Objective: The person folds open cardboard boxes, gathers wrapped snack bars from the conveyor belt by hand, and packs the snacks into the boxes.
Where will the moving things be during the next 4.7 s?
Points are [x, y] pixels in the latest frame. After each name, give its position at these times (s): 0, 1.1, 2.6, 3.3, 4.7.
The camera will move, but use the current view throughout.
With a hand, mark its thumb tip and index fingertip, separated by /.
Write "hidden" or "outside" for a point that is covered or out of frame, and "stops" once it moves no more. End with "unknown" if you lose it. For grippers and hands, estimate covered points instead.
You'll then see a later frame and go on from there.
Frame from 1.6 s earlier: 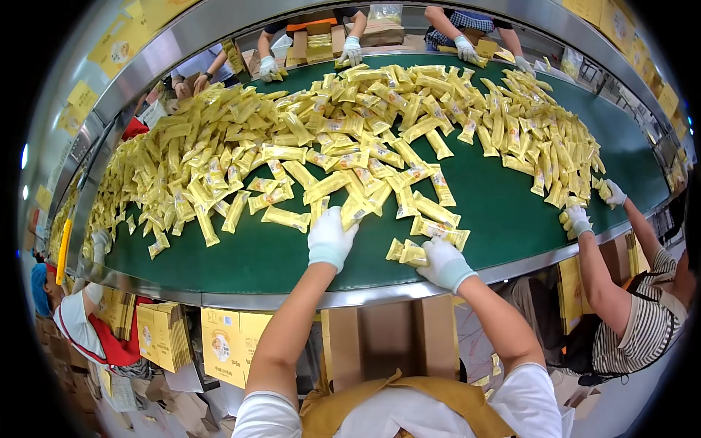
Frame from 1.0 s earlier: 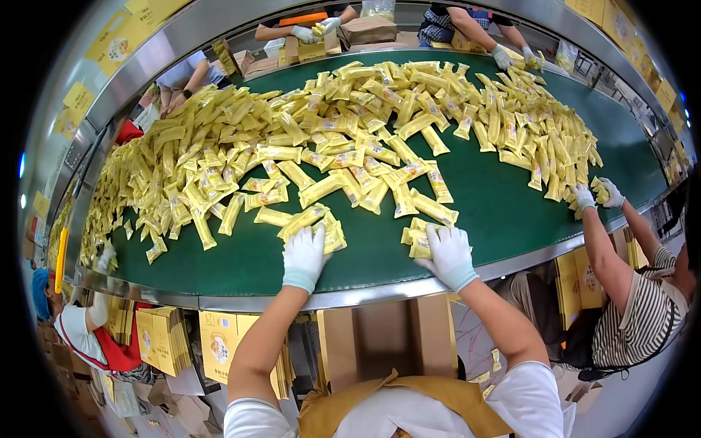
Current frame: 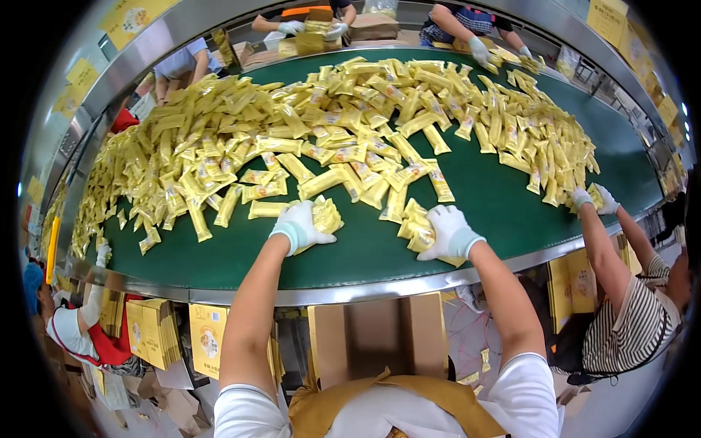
bunch of yellow snack bars: [318, 219] [346, 251] [358, 326] [357, 324] [335, 324]
bunch of yellow snack bars: [424, 231] [402, 249] [353, 366] [351, 372] [341, 360]
left hand: [334, 243]/[312, 208] [356, 275]/[355, 222] [362, 336]/[374, 308] [351, 342]/[374, 305] [320, 231]/[306, 205]
right hand: [422, 259]/[431, 221] [407, 277]/[404, 223] [360, 373]/[340, 349] [354, 366]/[352, 359] [354, 216]/[367, 186]

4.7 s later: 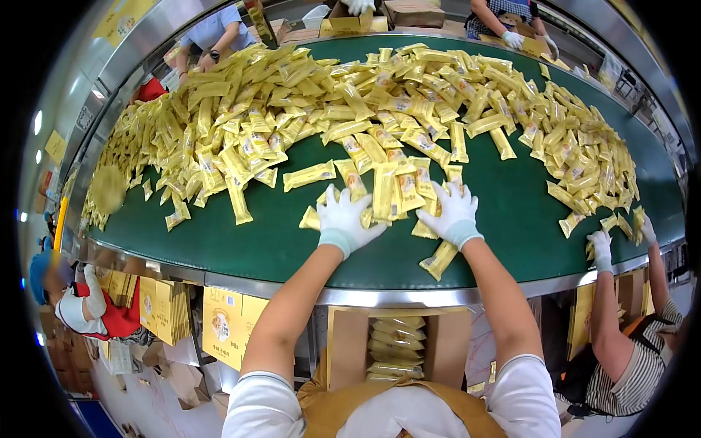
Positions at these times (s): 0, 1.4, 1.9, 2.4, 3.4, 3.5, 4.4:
bunch of yellow snack bars: [329, 211] [338, 221] [349, 200] [328, 221] [370, 260] [369, 262] [335, 340]
bunch of yellow snack bars: [436, 214] [466, 256] [482, 213] [473, 237] [435, 266] [442, 260] [385, 353]
left hand: [383, 228]/[368, 197] [351, 238]/[338, 215] [342, 219]/[338, 193] [340, 245]/[306, 203] [362, 292]/[371, 246] [364, 293]/[367, 245] [339, 307]/[367, 309]
right hand: [420, 215]/[435, 184] [473, 273]/[466, 257] [494, 234]/[499, 226] [468, 269]/[500, 232] [442, 296]/[444, 261] [445, 288]/[453, 254] [389, 387]/[365, 363]

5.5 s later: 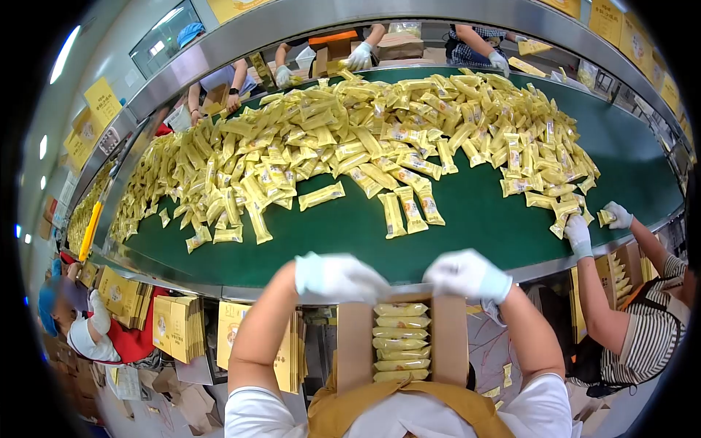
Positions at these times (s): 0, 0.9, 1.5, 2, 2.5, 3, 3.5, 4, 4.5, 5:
yellow cardboard box: [402, 342] [402, 342] [402, 342] [402, 342] [402, 342] [402, 342] [405, 341] [413, 326] [409, 228] outside
bunch of yellow snack bars: [392, 215] [364, 242] [420, 275] [352, 259] [342, 272] [413, 346] [406, 336] [430, 316] [441, 215] hidden
bunch of yellow snack bars: [421, 207] [418, 245] [425, 241] [435, 250] [415, 333] [394, 384] [413, 377] [406, 355] [376, 238] hidden
left hand: [374, 299]/[383, 296] [382, 264]/[378, 225] [411, 286]/[416, 266] [360, 276]/[348, 242] [350, 289]/[327, 248] [404, 363]/[414, 330] [411, 385]/[417, 344] [325, 327]/[326, 311] [383, 295]/[322, 242] outside
right hand: [430, 282]/[430, 282] [424, 257]/[417, 237] [436, 256]/[437, 239] [438, 266]/[444, 239] [432, 349]/[430, 322] [396, 379]/[391, 374] [416, 306]/[431, 282] [467, 297]/[468, 287] [503, 225]/[492, 219] outside

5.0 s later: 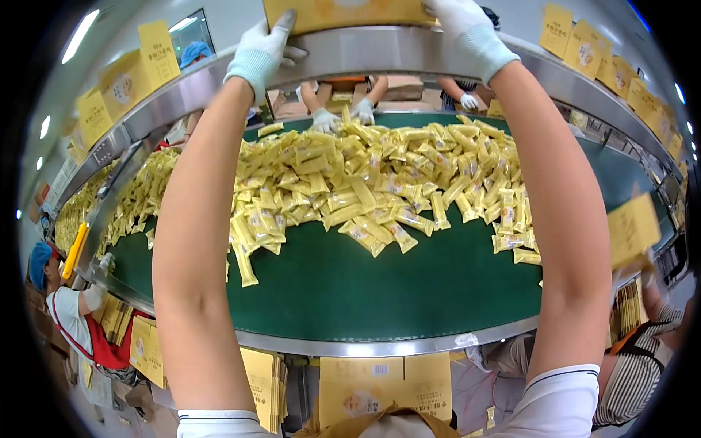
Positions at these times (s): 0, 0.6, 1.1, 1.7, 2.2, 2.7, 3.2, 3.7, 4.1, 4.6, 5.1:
yellow cardboard box: [353, 11] hidden hidden hidden hidden hidden [538, 43] stops
yellow cardboard box: [386, 387] [386, 387] [386, 387] [386, 387] [386, 391] [406, 418] [437, 419] [401, 423] [390, 407] [400, 408] [405, 397]
heap of yellow snack bars: [383, 214] [387, 216] [385, 223] [383, 266] [380, 259] stops
left hand: [291, 14]/[283, 23] [362, 196]/[341, 180] [377, 196]/[365, 191] [371, 263]/[350, 237] [341, 368]/[319, 359] [296, 420]/[342, 416] outside [350, 434]/[343, 435] [371, 412]/[360, 405] [393, 434]/[408, 388] [380, 430]/[365, 360]
right hand: outside [420, 184]/[428, 178] [401, 191]/[407, 181] [411, 260]/[421, 241] [431, 355]/[447, 354] [503, 379]/[508, 355] [486, 386]/[502, 363] [453, 411]/[454, 394] [384, 429]/[399, 398] [407, 397]/[446, 351] [449, 376]/[456, 357]

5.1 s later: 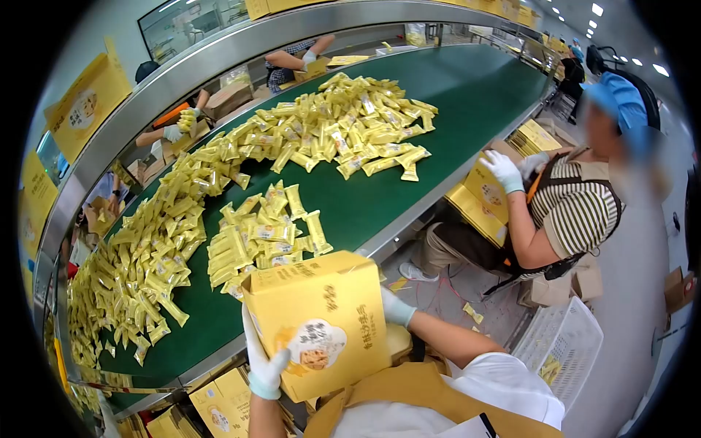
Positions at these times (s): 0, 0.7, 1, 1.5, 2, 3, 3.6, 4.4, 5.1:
yellow cardboard box: [318, 323] [327, 341] [315, 343] [319, 346] [327, 338] stops
bunch of yellow snack bars: hidden hidden hidden hidden [243, 286] [236, 290] [229, 290] [239, 293] [244, 301]
bunch of yellow snack bars: hidden hidden hidden hidden hidden [298, 245] [307, 248] [298, 255] [307, 257]
left hand: [290, 350]/[251, 302] [299, 352]/[315, 344] [298, 349]/[295, 341] [280, 356]/[280, 347] [263, 322]/[244, 310] [254, 306]/[237, 287] [237, 300]/[223, 296] [245, 303]/[228, 291] [263, 315]/[235, 285]
right hand: [357, 290]/[357, 274] [354, 332]/[341, 287] [330, 339]/[320, 297] [340, 328]/[339, 290] [321, 269]/[317, 249] [302, 252]/[289, 233] [325, 244]/[313, 231] [315, 264]/[310, 246] [321, 274]/[310, 237]

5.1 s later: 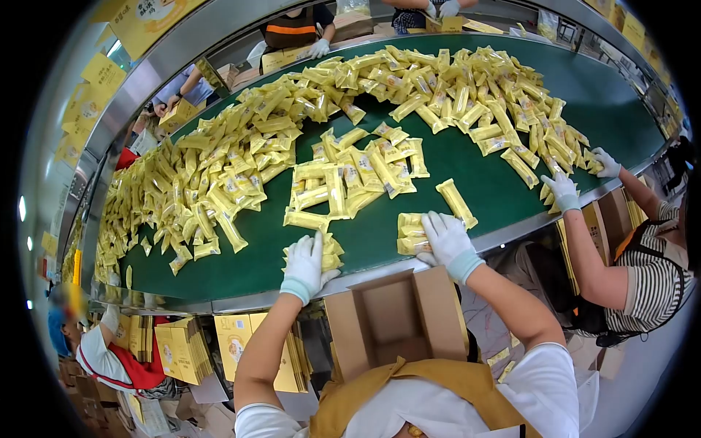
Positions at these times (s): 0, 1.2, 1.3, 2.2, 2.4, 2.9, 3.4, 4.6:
bunch of yellow snack bars: [322, 253] [313, 247] [314, 248] [396, 326] [398, 317] [389, 304] stops
bunch of yellow snack bars: [415, 234] [417, 220] [417, 220] [390, 357] [388, 357] [387, 355] [395, 341] [395, 341]
yellow snack bar: hidden hidden hidden hidden hidden hidden [310, 196] [302, 231]
bunch of yellow snack bars: hidden hidden hidden hidden hidden hidden [390, 172] [431, 208]
left hand: [337, 275]/[317, 233] [328, 269]/[303, 220] [327, 271]/[302, 224] [406, 348]/[390, 286] [396, 318]/[393, 286] [399, 311]/[404, 278] [360, 251]/[367, 240] [313, 240]/[290, 224]
right hand: [419, 255]/[425, 213] [423, 246]/[423, 196] [423, 247]/[426, 192] [401, 360]/[380, 335] [398, 361]/[380, 341] [387, 348]/[384, 338] [404, 223]/[399, 218] [441, 236]/[439, 209]

